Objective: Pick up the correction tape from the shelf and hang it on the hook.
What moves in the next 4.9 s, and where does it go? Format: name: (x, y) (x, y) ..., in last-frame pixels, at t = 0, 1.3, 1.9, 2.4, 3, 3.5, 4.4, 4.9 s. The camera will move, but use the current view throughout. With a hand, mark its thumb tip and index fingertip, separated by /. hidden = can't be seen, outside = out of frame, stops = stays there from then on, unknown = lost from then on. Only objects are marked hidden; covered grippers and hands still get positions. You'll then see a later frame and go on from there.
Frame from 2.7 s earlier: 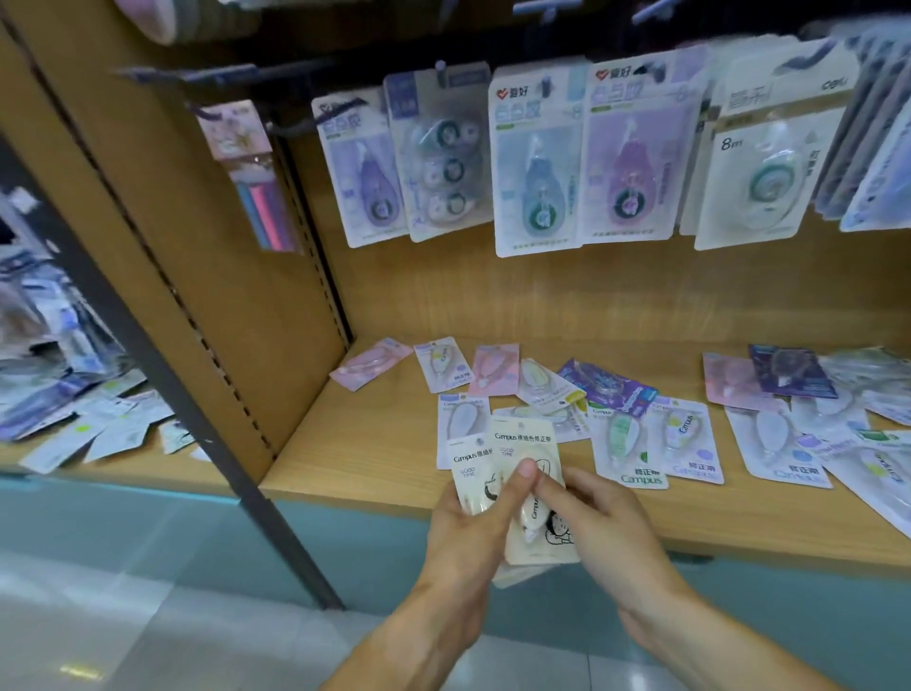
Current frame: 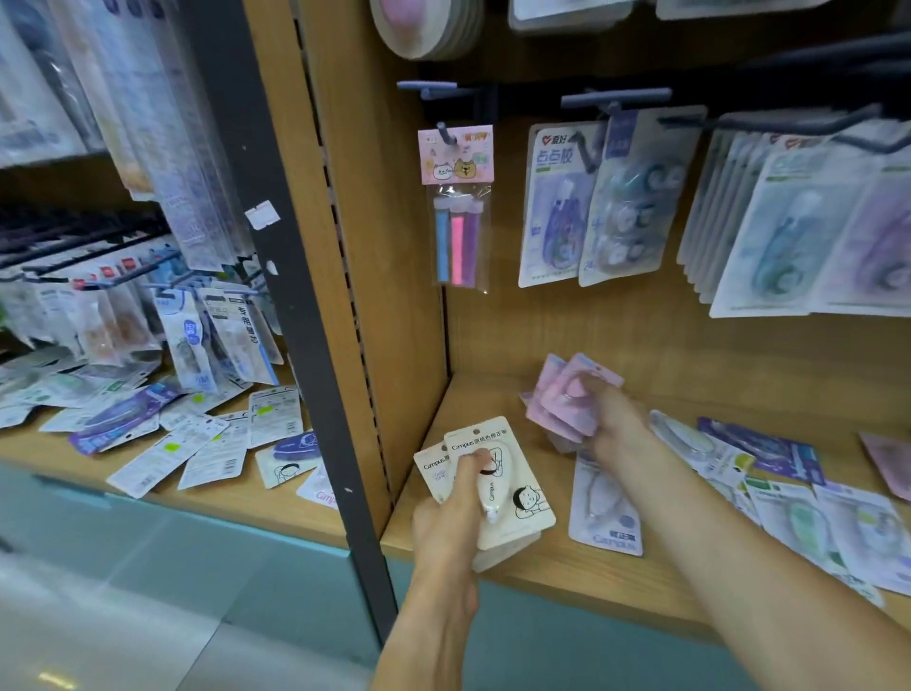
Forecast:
cream cartoon correction tape pack: (441, 477) (845, 508) (815, 499) outside hidden hidden hidden hidden
pink correction tape pack: (891, 463) (877, 463) outside hidden hidden hidden hidden hidden
pink correction tape pack: (582, 393) outside outside hidden hidden hidden hidden hidden
pink correction tape pack: (549, 400) (877, 486) (845, 478) outside hidden hidden hidden hidden
left hand: (495, 457)/(498, 468) outside/(908, 498) outside/(900, 504) unknown
right hand: (571, 377)/(571, 381) outside outside unknown

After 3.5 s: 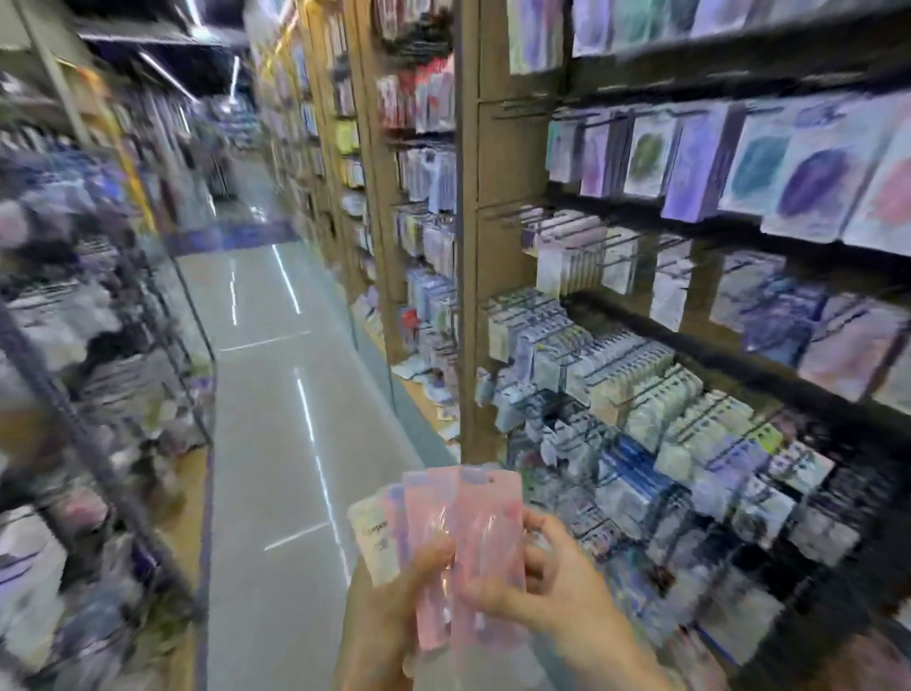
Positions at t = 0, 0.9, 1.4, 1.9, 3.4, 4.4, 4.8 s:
cream cartoon correction tape pack: (374, 539) (410, 291) (530, 302) (610, 337) (647, 364) (640, 351) (658, 366)
pink correction tape pack: (490, 556) (501, 297) (582, 333) (692, 365) (760, 302) hidden hidden
pink correction tape pack: (433, 556) (435, 282) (534, 299) (613, 334) (660, 351) (809, 337) (746, 287)
pink correction tape pack: (399, 527) (419, 282) (539, 293) (623, 328) (663, 358) (665, 374) (682, 381)
left hand: (464, 541)/(462, 523) (441, 291)/(454, 304) (549, 318)/(566, 323) (629, 350)/(656, 369) (680, 380)/(695, 391) (675, 366)/(692, 380) (695, 375)/(708, 394)
right hand: (460, 629)/(493, 519) (482, 302)/(503, 292) (578, 329)/(594, 338) (692, 364)/(718, 374) (652, 375)/(708, 381) (797, 350)/(823, 380) (660, 386)/(701, 386)

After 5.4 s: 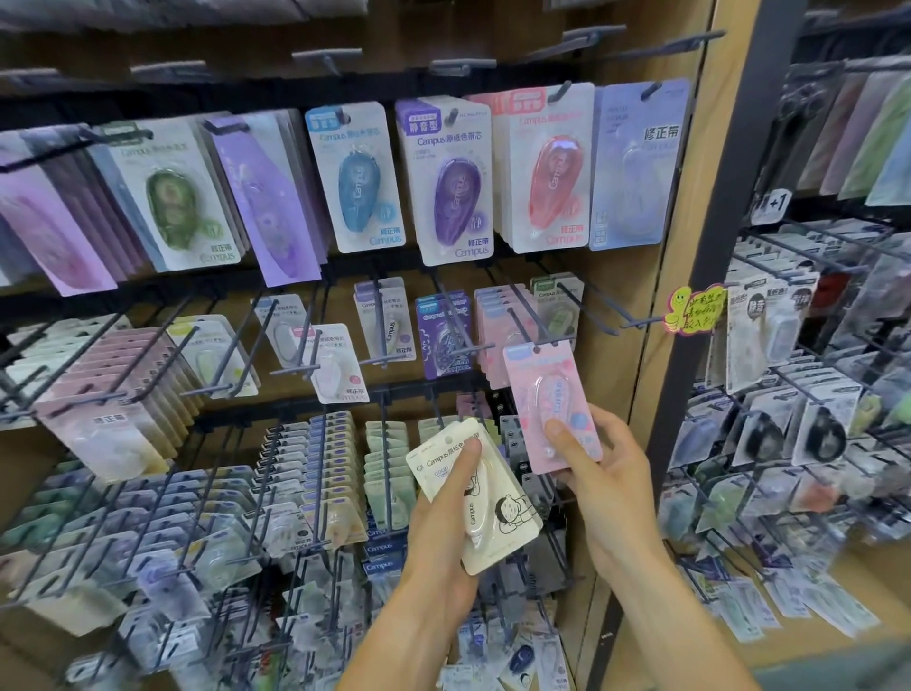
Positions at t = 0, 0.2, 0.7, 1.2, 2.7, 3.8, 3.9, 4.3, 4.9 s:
cream cartoon correction tape pack: (491, 499) (489, 494) (430, 514) (335, 520) outside outside outside outside outside
cream cartoon correction tape pack: hidden hidden hidden (300, 532) outside outside outside outside outside
cream cartoon correction tape pack: hidden hidden hidden (274, 522) outside outside outside outside outside
pink correction tape pack: (551, 406) (543, 385) (514, 358) stops
left hand: (487, 446)/(490, 452) (490, 446)/(490, 451) (461, 464)/(456, 467) (292, 516)/(311, 503) outside outside outside outside outside
right hand: (549, 427)/(568, 405) (539, 399)/(554, 396) (426, 541)/(459, 481) (360, 525)/(374, 500) outside outside outside outside outside

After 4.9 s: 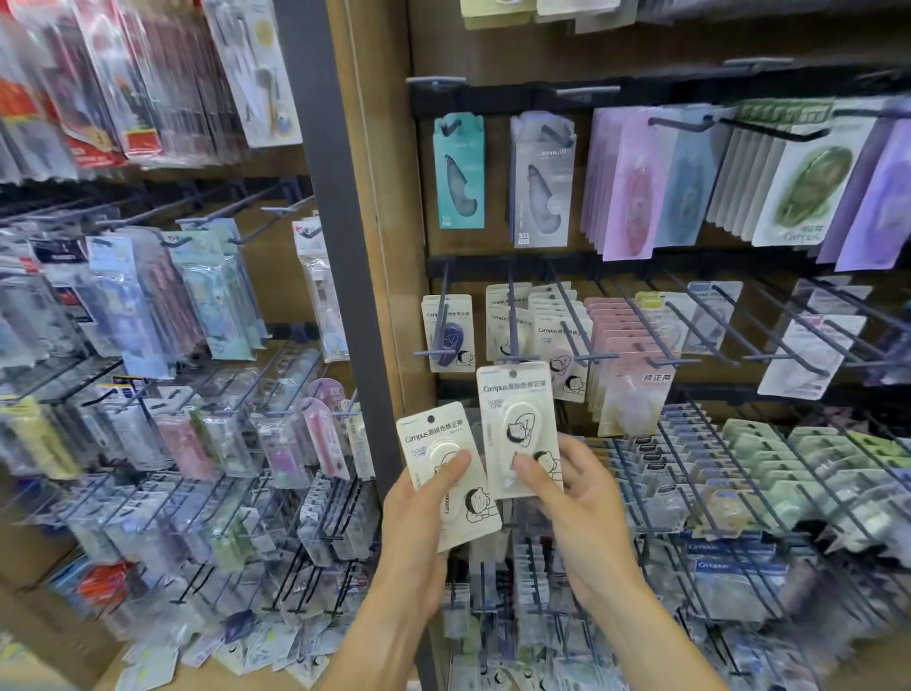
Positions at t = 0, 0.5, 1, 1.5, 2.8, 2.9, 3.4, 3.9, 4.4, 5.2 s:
cream cartoon correction tape pack: (520, 429) (518, 416) (511, 343) (511, 343) hidden hidden hidden hidden hidden hidden
cream cartoon correction tape pack: (448, 477) (443, 480) (455, 479) (516, 431) (515, 364) (515, 364) hidden hidden hidden hidden
left hand: (469, 455)/(465, 441) (460, 466)/(457, 446) (458, 484)/(468, 461) (500, 407)/(503, 403) (533, 589)/(533, 600) outside outside outside outside outside
right hand: (518, 458)/(525, 437) (519, 438)/(521, 423) (503, 386)/(522, 404) (539, 405)/(541, 398) (669, 663)/(674, 666) outside outside outside outside outside

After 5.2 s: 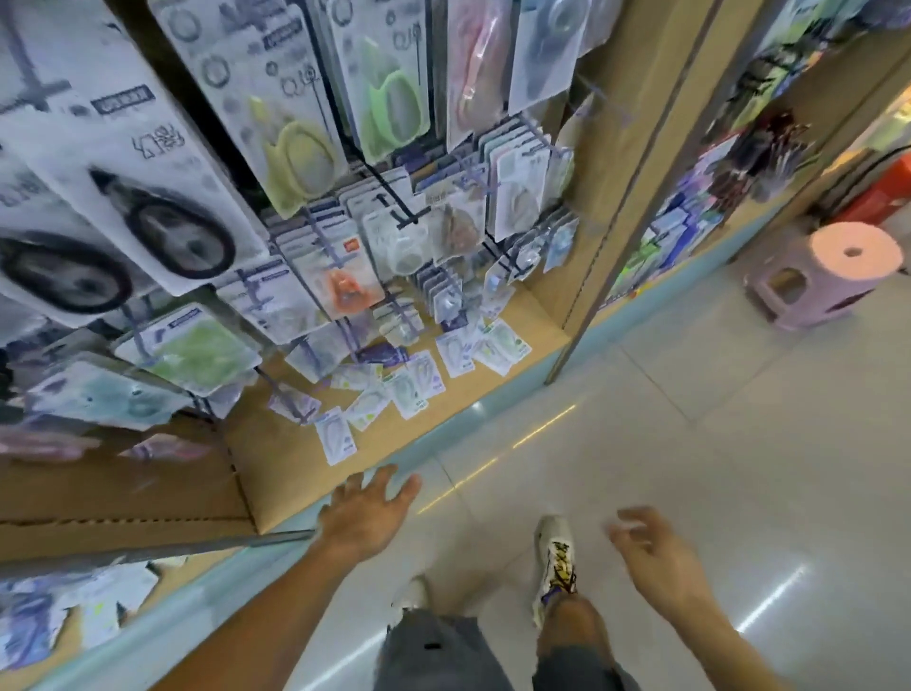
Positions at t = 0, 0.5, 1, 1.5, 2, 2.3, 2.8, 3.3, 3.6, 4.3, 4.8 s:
green Campus correction tape pack: hidden (406, 392) (408, 386) (393, 382) (429, 376) (425, 381) (422, 375) (420, 378) (418, 379) (407, 391) (386, 396)
green Campus correction tape pack: (508, 341) (508, 341) (508, 341) (506, 334) (458, 363) (445, 373) (443, 369) (442, 373) (441, 374) (422, 387) (392, 394)
green Campus correction tape pack: hidden hidden (480, 308) (480, 308) (480, 308) (480, 308) (480, 308) (477, 304) (479, 301) (445, 390) (415, 405)
left hand: (414, 476)/(391, 464) (422, 401)/(402, 390) (410, 388)/(402, 382) (393, 384)/(383, 382) (437, 373)/(411, 363) (435, 370)/(431, 360) (444, 367)/(435, 357) (441, 372)/(434, 360) (440, 372)/(433, 361) (427, 383)/(423, 371) (414, 387)/(396, 379)
right hand: (605, 518)/(613, 518) (475, 378)/(484, 352) (500, 340)/(510, 327) (506, 339)/(514, 326) (454, 361)/(456, 357) (444, 368)/(448, 367) (474, 310)/(471, 291) (472, 299)/(492, 286) (474, 302)/(493, 279) (454, 385)/(439, 371) (411, 402)/(405, 363)

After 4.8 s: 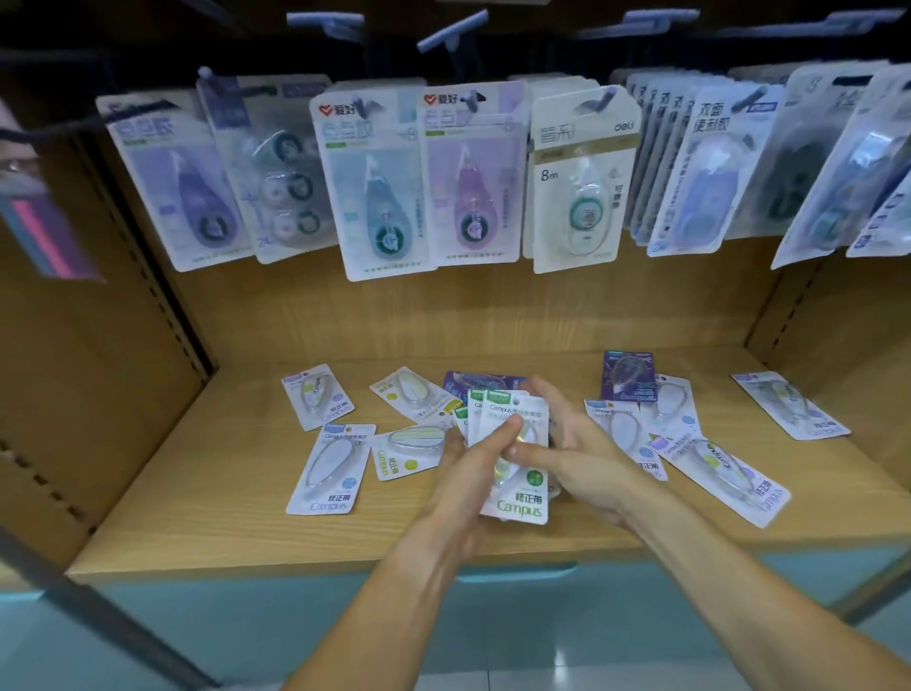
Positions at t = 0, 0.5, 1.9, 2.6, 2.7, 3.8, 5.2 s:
green Campus correction tape pack: (463, 425) (395, 416) hidden hidden hidden hidden hidden
green Campus correction tape pack: (477, 420) (409, 406) hidden hidden hidden hidden hidden
green Campus correction tape pack: (515, 456) (446, 436) (469, 412) (498, 397) (513, 409) hidden hidden
purple correction tape pack: (481, 385) (481, 381) (517, 423) (536, 419) (558, 442) hidden hidden
purple correction tape pack: (628, 376) (628, 376) (626, 373) (591, 429) (616, 445) hidden hidden
left hand: (530, 416)/(494, 412) (454, 396)/(451, 405) (526, 402)/(517, 406) (564, 402)/(552, 397) (585, 420)/(577, 418) unknown
right hand: (505, 458)/(526, 384) (478, 396)/(504, 383) (619, 368)/(636, 375) (569, 411)/(564, 401) (595, 418)/(589, 406) unknown

